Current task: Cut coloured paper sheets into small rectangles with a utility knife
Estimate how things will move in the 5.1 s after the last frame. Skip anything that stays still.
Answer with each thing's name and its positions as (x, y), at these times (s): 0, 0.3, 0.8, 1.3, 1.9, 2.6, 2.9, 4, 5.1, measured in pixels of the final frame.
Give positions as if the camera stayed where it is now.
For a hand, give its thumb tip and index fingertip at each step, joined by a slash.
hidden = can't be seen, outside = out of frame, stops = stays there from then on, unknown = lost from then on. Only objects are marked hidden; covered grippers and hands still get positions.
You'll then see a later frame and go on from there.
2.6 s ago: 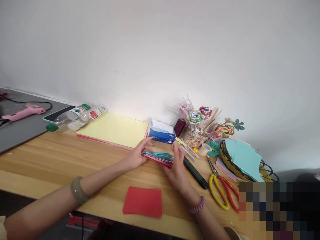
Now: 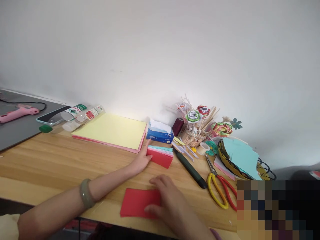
stack of small multicoloured paper rectangles: (160, 157) (160, 156) (160, 152) (159, 153) (160, 153) (161, 154) (160, 154) (165, 143) (166, 128)
small pile of red paper rectangles: (141, 203) (141, 202) (156, 169) hidden hidden hidden hidden hidden hidden
left hand: (151, 155)/(151, 138) (150, 155)/(151, 138) (150, 154)/(152, 139) (152, 157)/(156, 139) (150, 156)/(162, 145) (151, 162)/(156, 141) (151, 157)/(158, 142) (152, 137)/(152, 130) (116, 146)/(122, 139)
right hand: (151, 201)/(150, 180) (147, 223)/(150, 193) (167, 178)/(160, 172) (166, 160)/(164, 146) (169, 159)/(165, 145) (167, 163)/(169, 146) (168, 161)/(166, 146) unknown

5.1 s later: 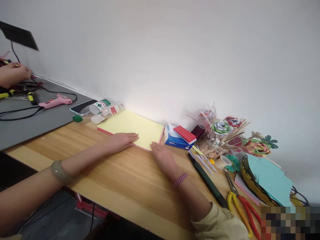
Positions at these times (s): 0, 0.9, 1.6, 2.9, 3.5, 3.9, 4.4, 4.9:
yellow paper sheet: (133, 127) (132, 127) (133, 127) (139, 189) (142, 185) (140, 182) (140, 176) (140, 173)
left hand: (134, 144)/(139, 139) (137, 144)/(142, 143) (142, 139)/(136, 139) (145, 171)/(142, 174) (142, 173)/(151, 171) (148, 169)/(149, 172) (148, 166)/(148, 170) (147, 166)/(142, 170)

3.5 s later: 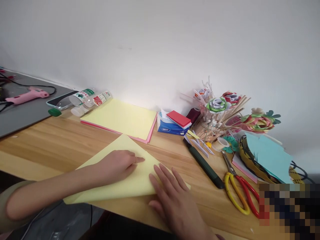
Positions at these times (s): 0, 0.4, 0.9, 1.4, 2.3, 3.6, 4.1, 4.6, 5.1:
yellow paper sheet: (127, 176) (124, 177) (124, 173) (124, 169) (134, 167) (132, 166) (132, 164) (129, 165) (128, 165)
left hand: (133, 163)/(144, 160) (139, 158)/(141, 162) (139, 155)/(140, 160) (137, 156)/(133, 161) (128, 158)/(141, 154) (126, 158)/(139, 155) (126, 157)/(139, 154) (128, 161)/(142, 147) (127, 162)/(141, 148)
right hand: (152, 199)/(149, 176) (146, 207)/(147, 173) (147, 204)/(147, 169) (146, 200)/(145, 166) (165, 191)/(158, 177) (168, 200)/(163, 182) (171, 199)/(168, 179) (175, 201)/(168, 180) (175, 202)/(168, 180)

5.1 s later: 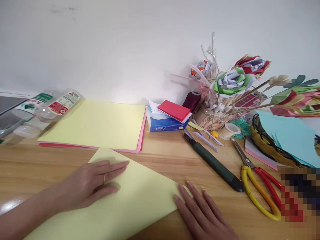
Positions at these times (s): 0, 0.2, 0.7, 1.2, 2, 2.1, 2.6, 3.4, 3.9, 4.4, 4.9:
yellow paper sheet: (111, 201) (111, 201) (115, 198) (118, 196) (116, 197) (116, 196) (113, 198) (111, 211) (114, 209) (113, 210) (114, 206)
left hand: (113, 187)/(128, 167) (114, 185)/(128, 166) (114, 187)/(128, 167) (115, 186)/(128, 168) (114, 185)/(126, 169) (114, 186)/(126, 169) (112, 186)/(125, 169) (126, 190)/(135, 165) (126, 178)/(137, 164) (125, 181)/(135, 165) (124, 180)/(135, 169)
right hand: (186, 222)/(173, 197) (183, 223)/(173, 196) (180, 238)/(180, 193) (189, 236)/(194, 191) (177, 227)/(169, 199) (176, 228)/(168, 198) outside/(188, 193) (136, 225)/(139, 175) unknown

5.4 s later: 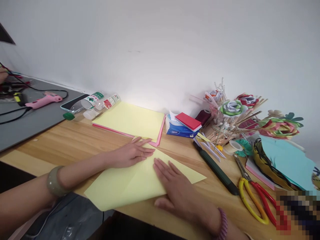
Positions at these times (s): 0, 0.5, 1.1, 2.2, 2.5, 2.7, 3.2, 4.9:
yellow paper sheet: (140, 177) (142, 176) (138, 180) (139, 173) (139, 175) (139, 177) (126, 176) (192, 199)
left hand: (146, 158)/(156, 155) (147, 160)/(156, 158) (147, 168)/(155, 154) (196, 233)/(183, 190) outside/(156, 208) outside/(137, 223) (97, 237)/(116, 219) unknown
right hand: (152, 205)/(152, 167) outside/(102, 213) (179, 213)/(176, 177) (195, 202)/(196, 171) (194, 201)/(196, 171) (194, 201)/(196, 171) (194, 201)/(198, 172) (245, 197)/(224, 177)

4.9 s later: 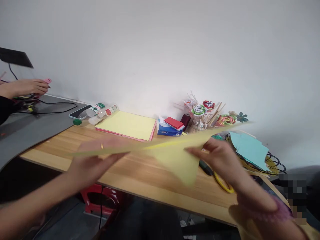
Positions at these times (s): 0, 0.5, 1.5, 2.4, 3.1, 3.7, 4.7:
yellow paper sheet: (162, 149) (159, 172) (161, 156) stops
left hand: (121, 154)/(129, 150) (138, 163)/(144, 163) (138, 154)/(129, 161) (139, 155)/(134, 156) (138, 155)/(132, 156) (137, 156)/(131, 155) (137, 156)/(148, 159)
right hand: (189, 147)/(184, 144) (183, 178)/(174, 170) (176, 166)/(176, 170) (177, 168)/(180, 175) (178, 169)/(185, 177) (178, 167)/(185, 176) (178, 169)/(184, 173)

